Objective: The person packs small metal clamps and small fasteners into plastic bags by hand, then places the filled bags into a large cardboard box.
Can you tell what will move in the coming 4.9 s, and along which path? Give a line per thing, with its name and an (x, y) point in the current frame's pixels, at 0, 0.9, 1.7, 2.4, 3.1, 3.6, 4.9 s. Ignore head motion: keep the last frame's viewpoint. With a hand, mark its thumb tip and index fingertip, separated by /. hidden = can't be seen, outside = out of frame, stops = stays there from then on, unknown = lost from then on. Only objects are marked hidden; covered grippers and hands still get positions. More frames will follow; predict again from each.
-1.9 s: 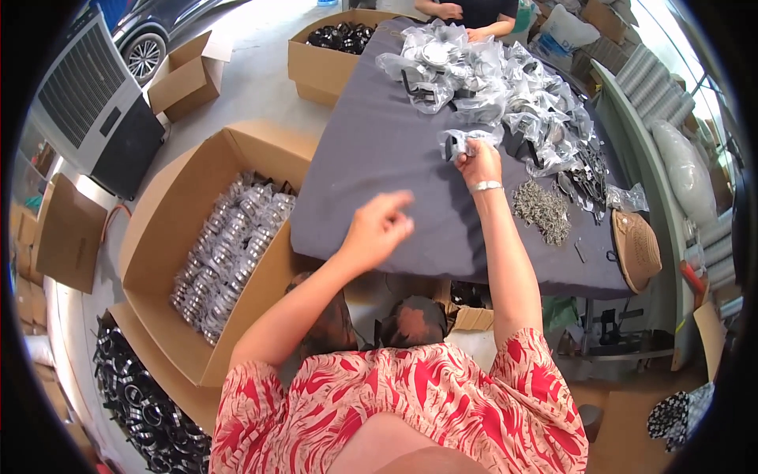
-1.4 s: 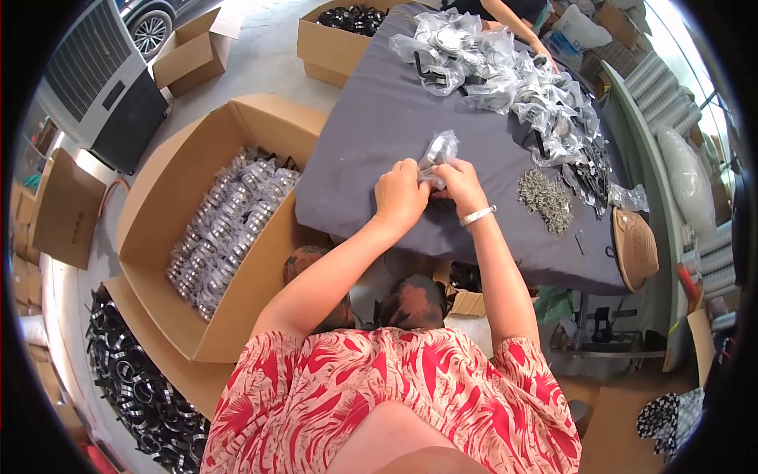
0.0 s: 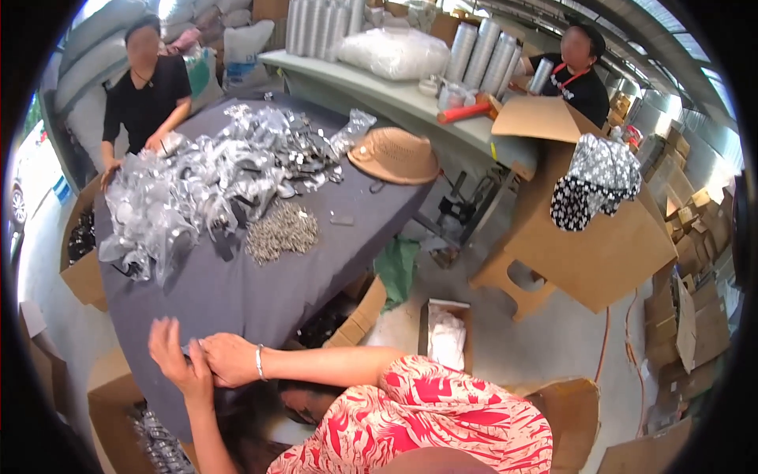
metal clamp in clear plastic bag: (189, 351) (183, 352) (175, 359) (218, 368) (219, 372) (204, 378) (206, 367)
metal clamp in clear plastic bag: hidden hidden hidden (178, 271) (152, 260) (166, 317) (174, 349)
left hand: (190, 340)/(180, 320) (267, 305)/(249, 252) (226, 337)/(208, 309) (194, 350)/(183, 342) (199, 354)/(189, 351) (183, 364)/(168, 352) (185, 345)/(154, 336)
right hand: (208, 372)/(207, 358) (222, 367)/(210, 355) (201, 372)/(194, 357) (208, 352)/(202, 342) (161, 267)/(160, 265) (153, 304)/(161, 298) (172, 340)/(185, 345)

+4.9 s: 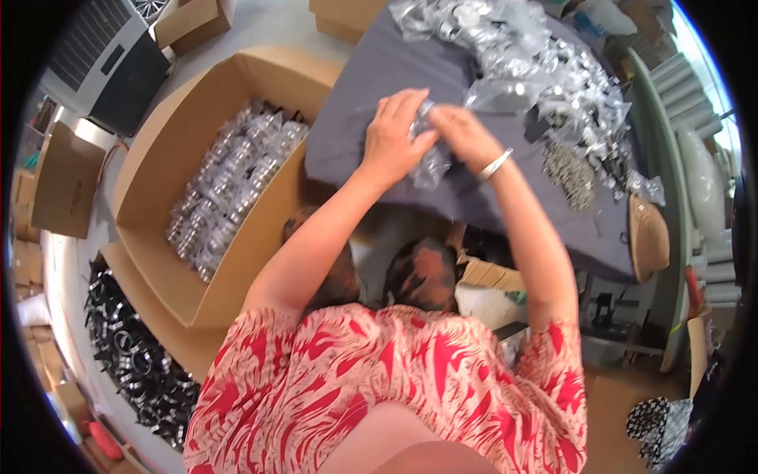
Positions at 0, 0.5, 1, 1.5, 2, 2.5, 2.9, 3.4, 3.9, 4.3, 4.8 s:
metal clamp in clear plastic bag: (429, 164) (433, 156) (442, 168) (431, 141) (422, 150) (430, 154) (428, 152) (433, 152) (428, 155) (428, 144) (426, 141)
metal clamp in clear plastic bag: hidden hidden (422, 21) (463, 102) (450, 136) (457, 139) (455, 140) (458, 136) hidden hidden hidden
metal clamp in clear plastic bag: hidden hidden hidden hidden (519, 86) (505, 82) (512, 95) (459, 100) (445, 119) (459, 124) hidden
metal clamp in clear plastic bag: hidden hidden hidden hidden hidden hidden hidden hidden (517, 103) (517, 96) (497, 92)
left hand: (433, 130)/(427, 92) (433, 133)/(433, 107) (444, 151)/(443, 121) (439, 126)/(433, 97) (435, 129)/(435, 103) (442, 131)/(442, 107) (439, 131)/(437, 108) (442, 128)/(441, 104) (438, 129)/(445, 94) (439, 127)/(445, 94) (424, 127)/(434, 95)
right hand: (430, 114)/(428, 129) (438, 60)/(440, 64) (431, 36)/(432, 36) (446, 81)/(448, 90) (460, 105)/(459, 101) (517, 83)/(513, 76) (506, 79)/(508, 68) (440, 94)/(444, 94) (443, 105)/(439, 101) (525, 80)/(526, 89) (490, 91)/(496, 99)

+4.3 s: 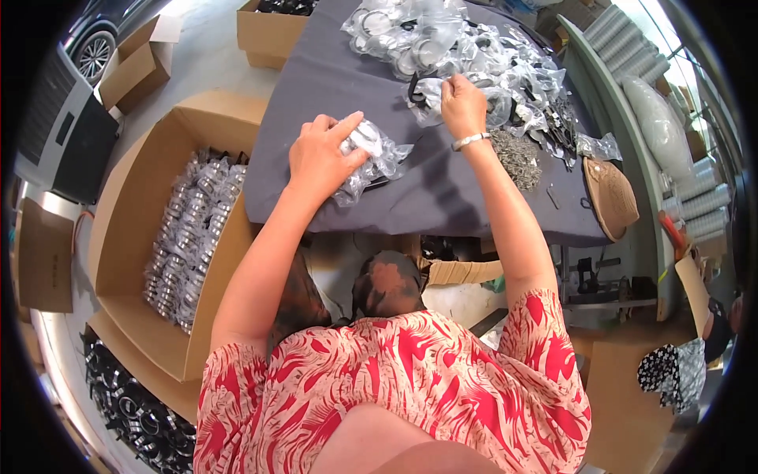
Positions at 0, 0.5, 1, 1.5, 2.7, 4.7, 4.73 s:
metal clamp in clear plastic bag: (353, 172) (350, 169) (356, 166) (349, 170) (356, 166) (255, 242) (258, 245)
metal clamp in clear plastic bag: (431, 100) (413, 101) (409, 101) (394, 108) (372, 138) hidden hidden
left hand: (359, 153)/(358, 119) (346, 157)/(348, 122) (348, 156)/(353, 121) (338, 156)/(342, 122) (357, 160)/(354, 129) (263, 253)/(243, 236) (267, 256)/(248, 240)
right hand: (437, 81)/(442, 89) (407, 101)/(416, 106) (399, 89)/(413, 88) (386, 101)/(389, 97) (376, 138)/(368, 132) (268, 238)/(266, 235) (271, 241)/(269, 239)

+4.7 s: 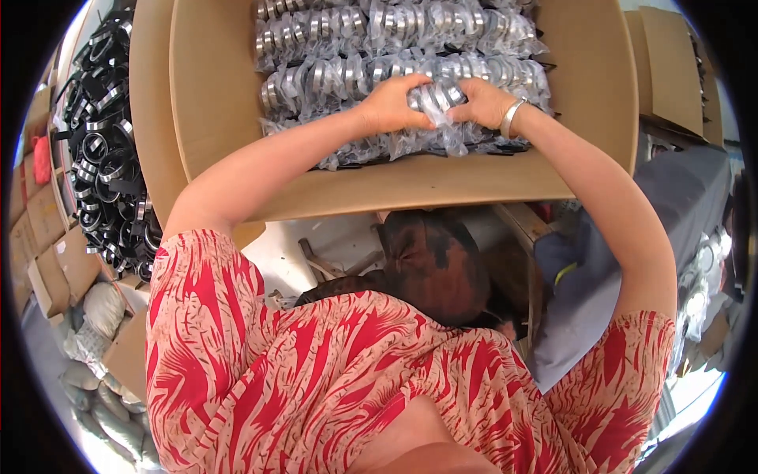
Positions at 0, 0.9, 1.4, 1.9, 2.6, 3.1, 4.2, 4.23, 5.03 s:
metal clamp in clear plastic bag: (434, 101) (425, 142) (430, 150) (434, 156) hidden hidden hidden hidden hidden
metal clamp in clear plastic bag: hidden hidden hidden hidden hidden hidden (670, 309) (671, 315) (605, 347)
left hand: (432, 125)/(430, 82) (407, 157)/(421, 120) (411, 172)/(435, 146) (408, 168)/(433, 136) (429, 156)/(436, 150) (401, 144)/(406, 139) (593, 317)/(601, 319) (593, 317)/(601, 320) (608, 365)/(621, 363)
right hand: (449, 116)/(446, 107) (423, 157)/(425, 135) (430, 168)/(437, 149) (454, 168)/(461, 148) (527, 141)/(523, 120) (586, 225)/(590, 195) (658, 312)/(660, 309) (657, 316)/(660, 313) (593, 336)/(597, 332)

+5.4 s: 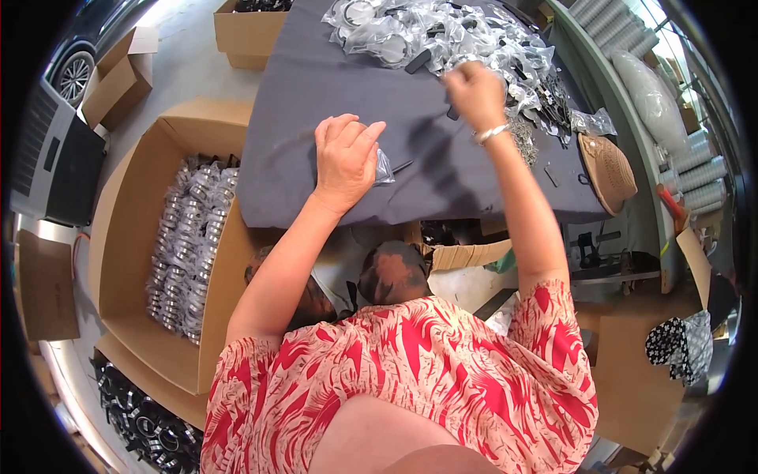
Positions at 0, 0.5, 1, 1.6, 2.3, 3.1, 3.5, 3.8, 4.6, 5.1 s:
metal clamp in clear plastic bag: (379, 166) (376, 169) (391, 153) (373, 156) (372, 158) (367, 152) (369, 146) (364, 137) (351, 133) (337, 140)
metal clamp in clear plastic bag: (465, 81) (459, 77) (400, 97) (375, 125) (373, 131) hidden hidden hidden hidden hidden
metal clamp in clear plastic bag: (381, 41) (381, 41) (381, 41) (381, 41) (367, 46) (382, 102) (369, 115) (362, 118) hidden hidden
left hand: (371, 144)/(379, 124) (372, 147)/(376, 125) (378, 131)/(370, 100) (369, 142)/(365, 111) (368, 145)/(364, 110) (366, 137)/(361, 102) (364, 136)/(356, 98) (362, 136)/(349, 93) (350, 137)/(340, 97) (341, 140)/(339, 110)
right hand: (445, 77)/(451, 77) (453, 80)/(470, 91) (408, 131)/(396, 113) (428, 49)/(436, 48) (379, 53)/(357, 50) (399, 95)/(419, 81) (381, 126)/(383, 105) (373, 134)/(359, 125) (355, 129)/(341, 126) (344, 132)/(331, 111)

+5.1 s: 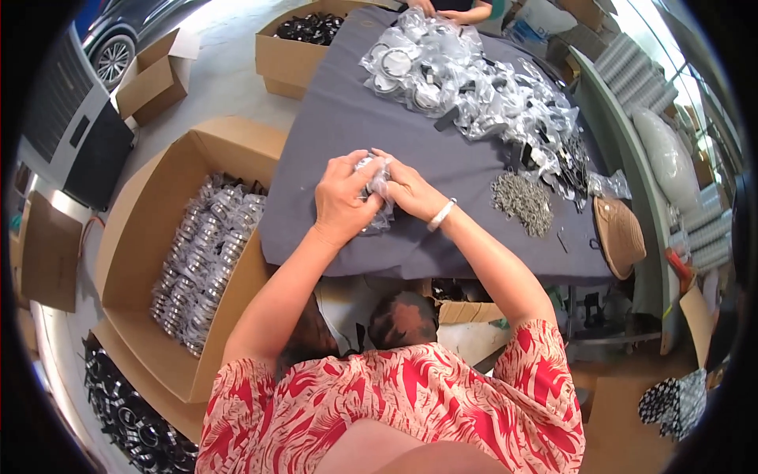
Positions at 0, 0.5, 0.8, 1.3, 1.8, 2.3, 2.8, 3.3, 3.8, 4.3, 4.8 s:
metal clamp in clear plastic bag: (375, 190) (397, 196) (380, 197) (408, 187) (382, 187) (381, 196) (391, 192) (393, 193) (393, 188) (384, 189) (381, 187)
metal clamp in clear plastic bag: hidden (412, 58) (395, 57) (494, 21) (416, 138) (386, 170) hidden hidden hidden hidden hidden
metal clamp in clear plastic bag: hidden hidden hidden hidden hidden hidden (398, 56) (405, 51) (425, 96) (402, 142) (411, 145)
left hand: (378, 190)/(383, 161) (385, 198)/(391, 169) (371, 196)/(383, 166) (373, 184)/(386, 155) (380, 185)/(383, 157) (377, 190)/(384, 157) (379, 200)/(390, 164) (384, 201)/(394, 165) (378, 191)/(391, 159) (374, 187)/(389, 155) (357, 183)/(377, 148)
right hand: (383, 183)/(372, 158) (406, 69)/(399, 50) (402, 81)/(390, 61) (445, 20)/(457, 20) (413, 138)/(427, 136) (389, 165)/(382, 159) (392, 60)/(388, 49) (403, 68)/(395, 41) (417, 112)/(430, 77) (403, 149)/(416, 139) (409, 161)/(415, 136)

